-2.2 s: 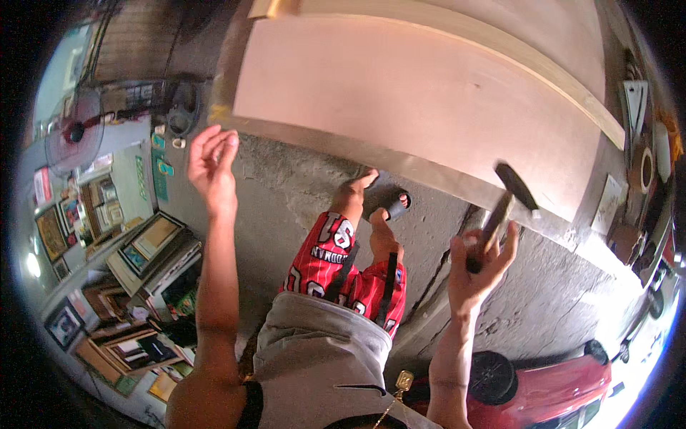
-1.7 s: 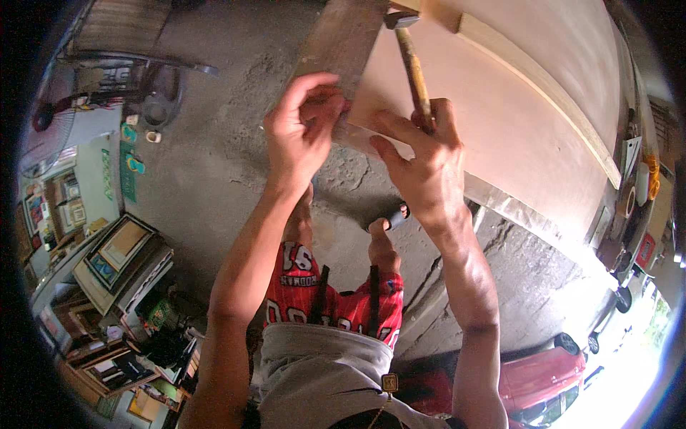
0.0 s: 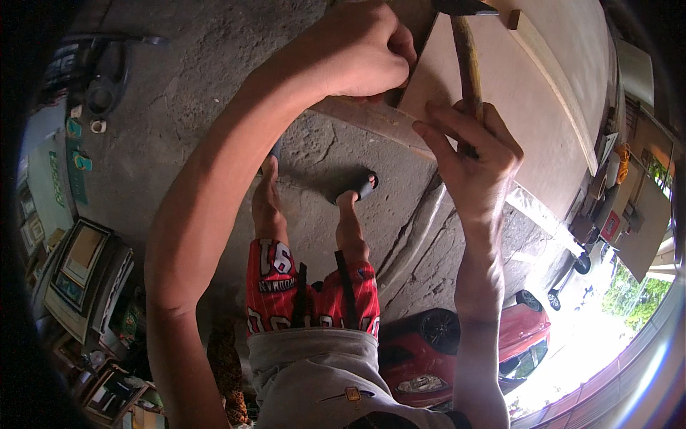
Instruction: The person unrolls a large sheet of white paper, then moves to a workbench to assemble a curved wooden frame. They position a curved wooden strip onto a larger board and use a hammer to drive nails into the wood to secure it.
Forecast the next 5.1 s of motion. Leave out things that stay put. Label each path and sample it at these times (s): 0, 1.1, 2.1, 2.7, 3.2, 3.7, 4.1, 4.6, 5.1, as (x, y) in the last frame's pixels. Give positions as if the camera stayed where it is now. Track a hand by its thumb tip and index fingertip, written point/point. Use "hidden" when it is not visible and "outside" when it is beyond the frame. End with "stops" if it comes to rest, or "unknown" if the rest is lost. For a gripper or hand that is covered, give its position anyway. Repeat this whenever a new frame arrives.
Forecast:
hammer with wooden handle: (466, 56) (421, 60) (424, 50) (457, 87) (472, 155) (500, 153) (489, 162) (515, 200) (506, 170)
small metal nail: hidden hidden (393, 111) (392, 93) (391, 93) (391, 93) (382, 92) (382, 92) hidden
left hand: (392, 81)/(395, 58) (378, 71)/(377, 60) (372, 96)/(345, 18) (378, 99)/(344, 26) (379, 94)/(369, 59) (385, 91)/(373, 57) (379, 65)/(368, 65) (374, 70)/(362, 70) (373, 68)/(361, 71)
right hand: (425, 128)/(436, 110) (413, 126)/(416, 110) (409, 120)/(407, 98) (450, 145)/(474, 102) (451, 203)/(485, 158) (457, 199)/(497, 160) (444, 203)/(481, 159) (440, 224)/(463, 182) (448, 208)/(491, 155)

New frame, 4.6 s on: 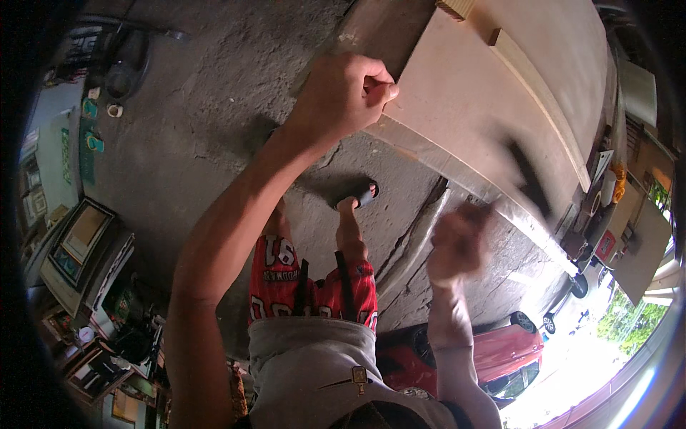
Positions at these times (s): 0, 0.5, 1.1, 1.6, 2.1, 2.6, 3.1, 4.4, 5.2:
hammer with wooden handle: (502, 195) (492, 168) (360, 253) (434, 297) (409, 298) (430, 299) (427, 299) (506, 282) (491, 279)
small metal nail: hidden hidden hidden hidden hidden hidden hidden (497, 312) (536, 245)
left hand: (394, 88)/(385, 87) (393, 86)/(383, 87) (334, 74)/(331, 52) (551, 228)/(556, 224) (552, 220)/(552, 215) (562, 222)/(564, 219) (555, 218)/(556, 215) (462, 305)/(467, 296) (508, 218)/(509, 216)
right hand: (440, 214)/(459, 179) (446, 198)/(480, 155) (357, 275)/(372, 255) (416, 309)/(418, 299) (397, 309)/(391, 306) (417, 310)/(412, 305) (415, 311)/(410, 306) (466, 302)/(474, 291) (458, 297)/(460, 294)

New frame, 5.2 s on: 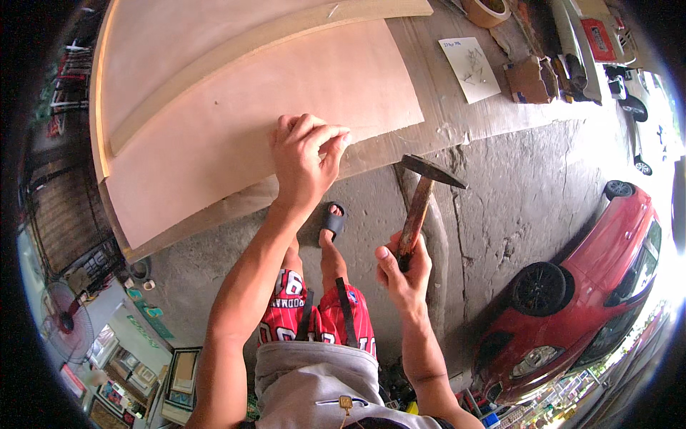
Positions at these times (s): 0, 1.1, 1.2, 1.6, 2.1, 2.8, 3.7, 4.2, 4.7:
hammer with wooden handle: (420, 199) (380, 171) (399, 164) (406, 163) (445, 168) (533, 255) (514, 260) (448, 206) (429, 219)
small metal nail: (349, 135) (340, 136) (346, 130) (335, 139) (335, 139) (335, 139) (335, 139) hidden hidden
left hand: (344, 136)/(343, 133) (344, 141)/(344, 137) (345, 141)/(345, 136) (326, 132)/(329, 122) (281, 121)/(283, 123) (293, 126)/(291, 127) (310, 130)/(306, 130) (319, 132)/(317, 129) (302, 135)/(298, 126)
right hand: (380, 247)/(391, 241) (391, 223)/(401, 184) (393, 224)/(405, 184) (400, 223)/(415, 184) (419, 234)/(444, 191) (425, 257)/(435, 224) (422, 254)/(423, 233) (414, 244)/(414, 230) (397, 252)/(413, 237)

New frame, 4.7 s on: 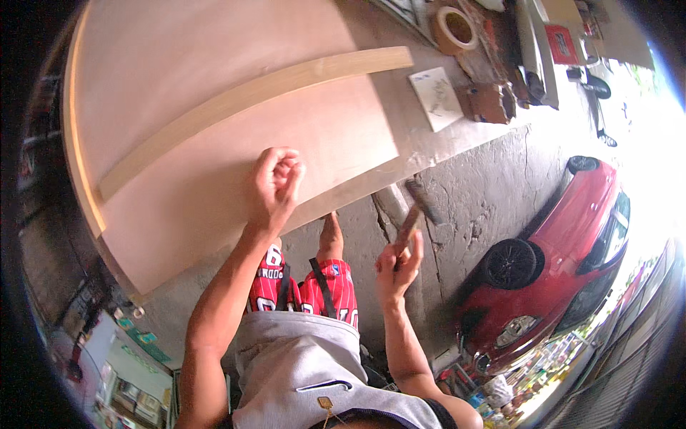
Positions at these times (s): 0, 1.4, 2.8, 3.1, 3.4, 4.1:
hammer with wooden handle: (412, 220) (398, 244) (316, 208) (322, 205) (356, 215) (334, 208)
small metal nail: hidden (265, 161) (264, 193) (258, 201) stops
left hand: (303, 162)/(298, 154) (264, 168)/(262, 162) (264, 199)/(259, 197) (231, 197)/(226, 192) (204, 190)/(198, 183) (202, 193)/(198, 187)
right hand: (388, 250)/(400, 236) (384, 265)/(394, 262) (332, 245)/(331, 213) (333, 245)/(337, 213) (337, 248)/(342, 218) (336, 259)/(344, 238)

